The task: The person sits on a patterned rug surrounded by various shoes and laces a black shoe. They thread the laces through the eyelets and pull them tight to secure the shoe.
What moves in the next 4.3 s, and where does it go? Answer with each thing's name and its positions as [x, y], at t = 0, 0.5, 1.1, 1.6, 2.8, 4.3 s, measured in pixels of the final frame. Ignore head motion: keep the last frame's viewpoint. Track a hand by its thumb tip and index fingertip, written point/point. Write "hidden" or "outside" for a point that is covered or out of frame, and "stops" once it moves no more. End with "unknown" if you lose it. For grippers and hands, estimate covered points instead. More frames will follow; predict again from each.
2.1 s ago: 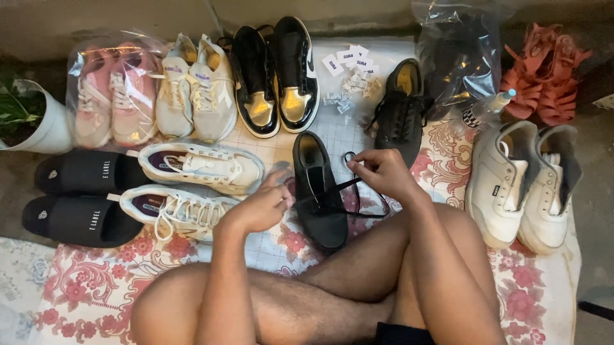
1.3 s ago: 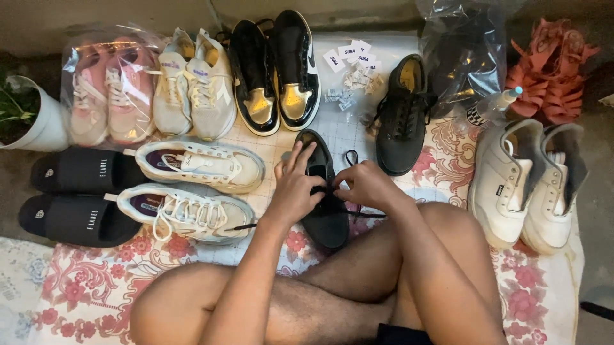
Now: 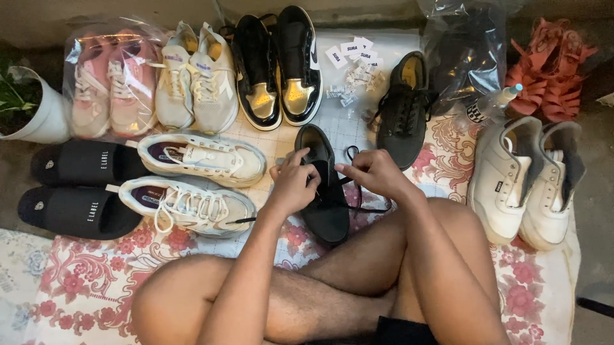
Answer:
black sneaker: [322, 187] [323, 184] [324, 185] [324, 186] [323, 184] [320, 164]
left hand: [319, 181]/[318, 183] [302, 192]/[304, 195] [316, 180]/[319, 171] [322, 186]/[319, 187] [321, 181]/[317, 181] [320, 169]/[299, 147]
right hand: [340, 166]/[355, 182] [338, 159]/[351, 177] [333, 159]/[345, 179] [335, 160]/[346, 180] [331, 170]/[344, 187] [353, 172]/[356, 181]

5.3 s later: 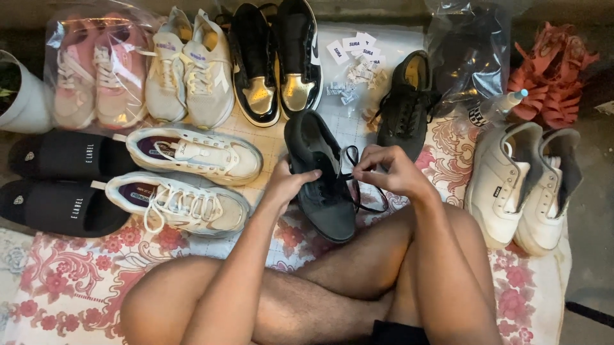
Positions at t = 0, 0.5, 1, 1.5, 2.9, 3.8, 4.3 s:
black sneaker: [320, 176] [321, 179] [312, 184] [307, 183] [302, 179] [313, 179] [313, 176]
black shoelace: [357, 190] [356, 192] [351, 199] [337, 195] [329, 189] [340, 189] [342, 182]
left hand: [324, 171]/[304, 154] [326, 170]/[297, 157] [300, 176]/[283, 171] [312, 175]/[317, 174] [307, 179]/[311, 174] [316, 176]/[317, 179] [315, 175]/[316, 176]
right hand: [356, 177]/[354, 177] [344, 176]/[347, 175] [330, 173]/[334, 174] [326, 176]/[330, 179] [322, 184]/[329, 182] [335, 193]/[343, 188] [344, 179]/[348, 182]

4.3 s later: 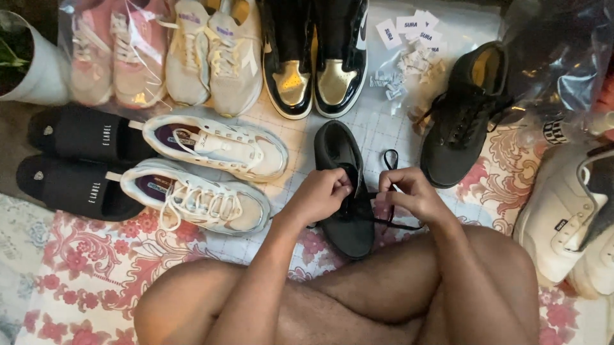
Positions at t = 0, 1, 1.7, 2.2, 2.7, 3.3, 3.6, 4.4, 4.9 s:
black sneaker: [344, 190] [345, 194] [346, 205] [345, 201] [347, 199] [346, 198] [346, 197] [342, 196] [341, 196]
black shoelace: [378, 201] [379, 203] [382, 214] [383, 213] [377, 212] [355, 213] [356, 217] [351, 214] [349, 212]
left hand: [347, 190]/[348, 189] [337, 190]/[336, 192] [339, 195]/[338, 197] [337, 197]/[334, 199] [319, 200]/[316, 200] [297, 199]/[293, 196] [345, 201]/[350, 193] [341, 197]/[326, 208] [302, 210]/[298, 209]
right hand: [380, 197]/[385, 201] [391, 190]/[381, 200] [386, 197]/[380, 206] [383, 197]/[384, 206] [371, 192]/[382, 211] [362, 181]/[367, 202] [362, 183]/[365, 204] [354, 185]/[361, 205] [353, 185]/[362, 198]

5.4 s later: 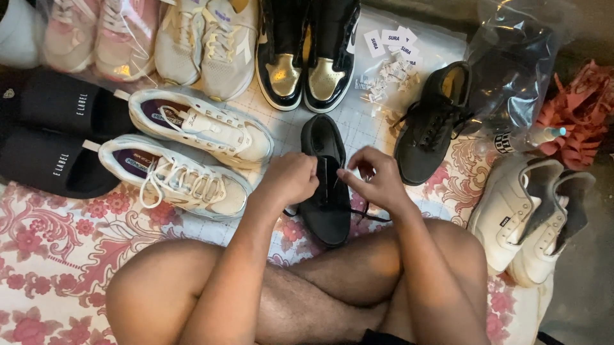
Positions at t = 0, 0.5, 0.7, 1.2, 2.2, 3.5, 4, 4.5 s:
black shoelace: [331, 196] [328, 197] [325, 198] [328, 199] [373, 193] [388, 171] [383, 152] [376, 149]
left hand: [313, 175]/[308, 183] [292, 181]/[288, 184] [295, 179]/[289, 183] [299, 178]/[293, 185] [355, 154]/[355, 167] [364, 165]/[367, 131] [365, 157]/[371, 138] [340, 166]/[344, 162]
right hand: [342, 171]/[348, 166] [334, 180]/[347, 161] [336, 213]/[347, 204] [335, 206]/[336, 209] [347, 190]/[350, 165] [393, 141]/[389, 138] [367, 149]/[364, 143] [369, 144]/[364, 136]

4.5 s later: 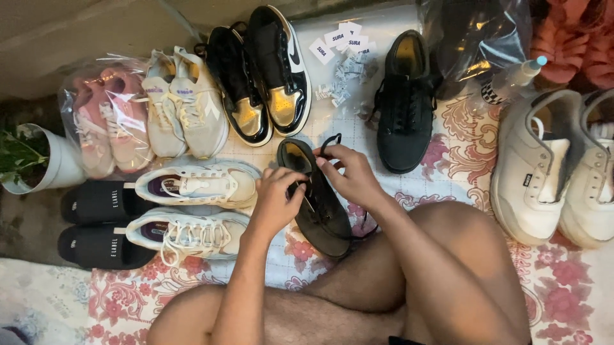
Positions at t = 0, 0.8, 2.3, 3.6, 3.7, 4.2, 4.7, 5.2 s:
black sneaker: [316, 198] [313, 211] [316, 202] [309, 199] stops
black shoelace: [331, 158] [326, 179] [331, 190] [335, 186] [335, 186] [335, 187] [340, 183] [342, 178]
left hand: [304, 185]/[308, 180] [299, 203]/[299, 194] [312, 230]/[307, 220] [297, 200]/[301, 197] [297, 203]/[301, 200] [309, 217]/[300, 209] [302, 223]/[304, 195] [299, 231]/[306, 229]
right hand: [319, 158]/[315, 151] [301, 198]/[307, 169] [334, 205]/[330, 194] [326, 201]/[323, 197] [326, 201]/[323, 200] [331, 197]/[328, 201] [340, 146]/[342, 154] [351, 140]/[353, 147]

